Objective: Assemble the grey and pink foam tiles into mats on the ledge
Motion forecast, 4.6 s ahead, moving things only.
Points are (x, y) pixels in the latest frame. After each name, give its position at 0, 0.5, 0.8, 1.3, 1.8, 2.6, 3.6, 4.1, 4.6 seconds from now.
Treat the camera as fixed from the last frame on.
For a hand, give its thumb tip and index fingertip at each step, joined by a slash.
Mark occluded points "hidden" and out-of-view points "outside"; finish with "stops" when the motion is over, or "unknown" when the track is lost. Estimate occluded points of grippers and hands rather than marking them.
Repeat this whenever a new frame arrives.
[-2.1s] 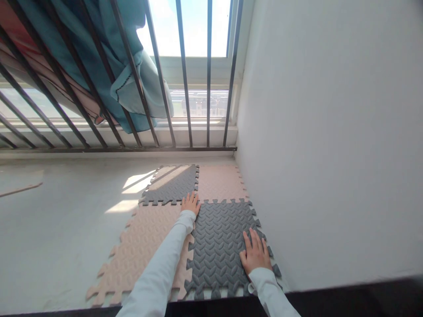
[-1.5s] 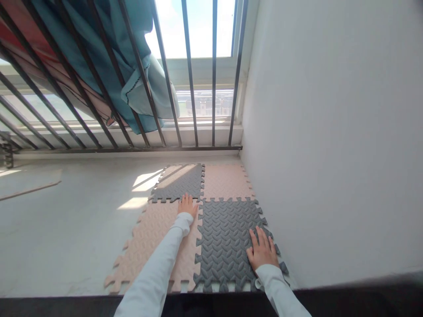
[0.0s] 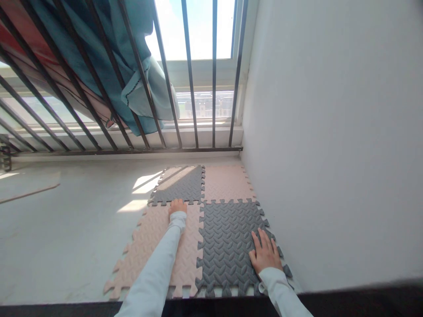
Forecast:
left hand: (183, 204)/(183, 203) (180, 207)/(178, 202) (175, 206)/(172, 201) (178, 197)/(176, 194) (202, 194)/(201, 190) (206, 184)/(205, 177) (207, 177)/(204, 172) stops

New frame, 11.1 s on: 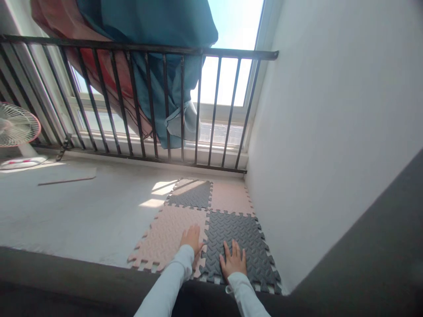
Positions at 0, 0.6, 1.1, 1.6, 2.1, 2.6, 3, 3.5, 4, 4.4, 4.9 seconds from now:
left hand: (201, 242)/(200, 227) (207, 221)/(202, 210) (209, 216)/(207, 210) (225, 217)/(222, 209) (210, 212)/(206, 207) (186, 207)/(185, 202) (193, 240)/(191, 224) (193, 279)/(193, 254) (193, 278)/(193, 255) (194, 277)/(197, 264) (193, 258)/(192, 261)

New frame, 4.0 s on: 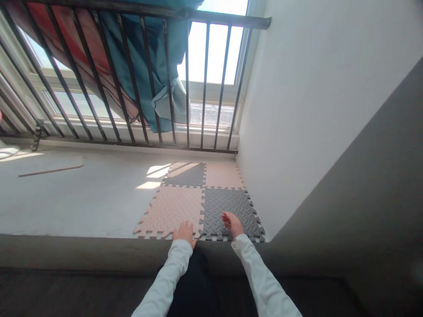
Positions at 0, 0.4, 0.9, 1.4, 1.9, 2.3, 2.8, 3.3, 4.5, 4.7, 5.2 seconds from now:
pink foam tile: (172, 210) (172, 209) (172, 210) (172, 201) (173, 206) (175, 203) (175, 199) (174, 188) (115, 193) (105, 193) (105, 197)
left hand: (193, 240)/(192, 224) (194, 239)/(196, 230) (192, 225)/(192, 228) (186, 202)/(186, 202) (192, 224)/(193, 223) (194, 227)/(193, 225) (197, 219)/(197, 219) (189, 195)/(189, 196) unknown
right hand: (224, 211)/(220, 213) (217, 230)/(218, 215) (216, 230)/(216, 218) (216, 230)/(216, 219) (221, 211)/(219, 200) (213, 197)/(208, 187) unknown

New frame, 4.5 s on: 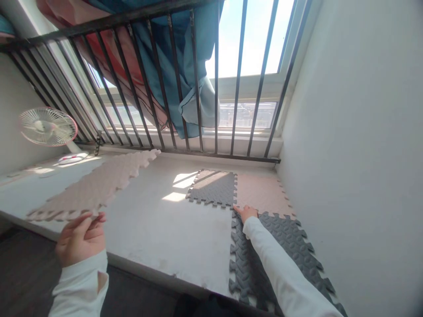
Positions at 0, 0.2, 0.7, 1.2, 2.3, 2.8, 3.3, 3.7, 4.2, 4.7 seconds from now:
grey foam tile: (213, 188) (213, 188) (213, 188) (213, 188) (213, 184) (205, 160) (124, 185) (119, 222) (127, 218) (125, 220)
right hand: (245, 211)/(234, 206) (245, 211)/(234, 207) (245, 211)/(234, 207) (245, 214)/(237, 206) (244, 217)/(239, 208) (244, 217)/(240, 208) (254, 235)/(251, 214) (283, 270)/(285, 251) (281, 273)/(282, 258) (281, 274)/(282, 260)

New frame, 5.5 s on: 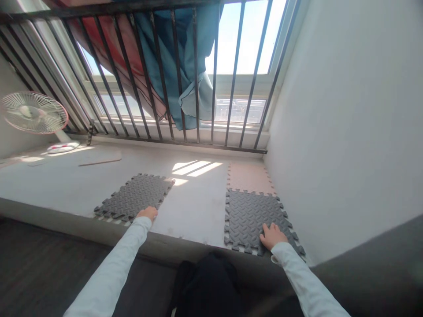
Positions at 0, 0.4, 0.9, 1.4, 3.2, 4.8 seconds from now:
left hand: (150, 217)/(157, 218) (154, 213)/(158, 216) (230, 247)/(233, 242) (232, 235)/(234, 229) (235, 170)/(232, 170) unknown
right hand: (263, 234)/(264, 226) (263, 235)/(264, 224) (263, 235)/(265, 225) (258, 232)/(259, 220) (247, 237)/(250, 212) (251, 233)/(253, 212)

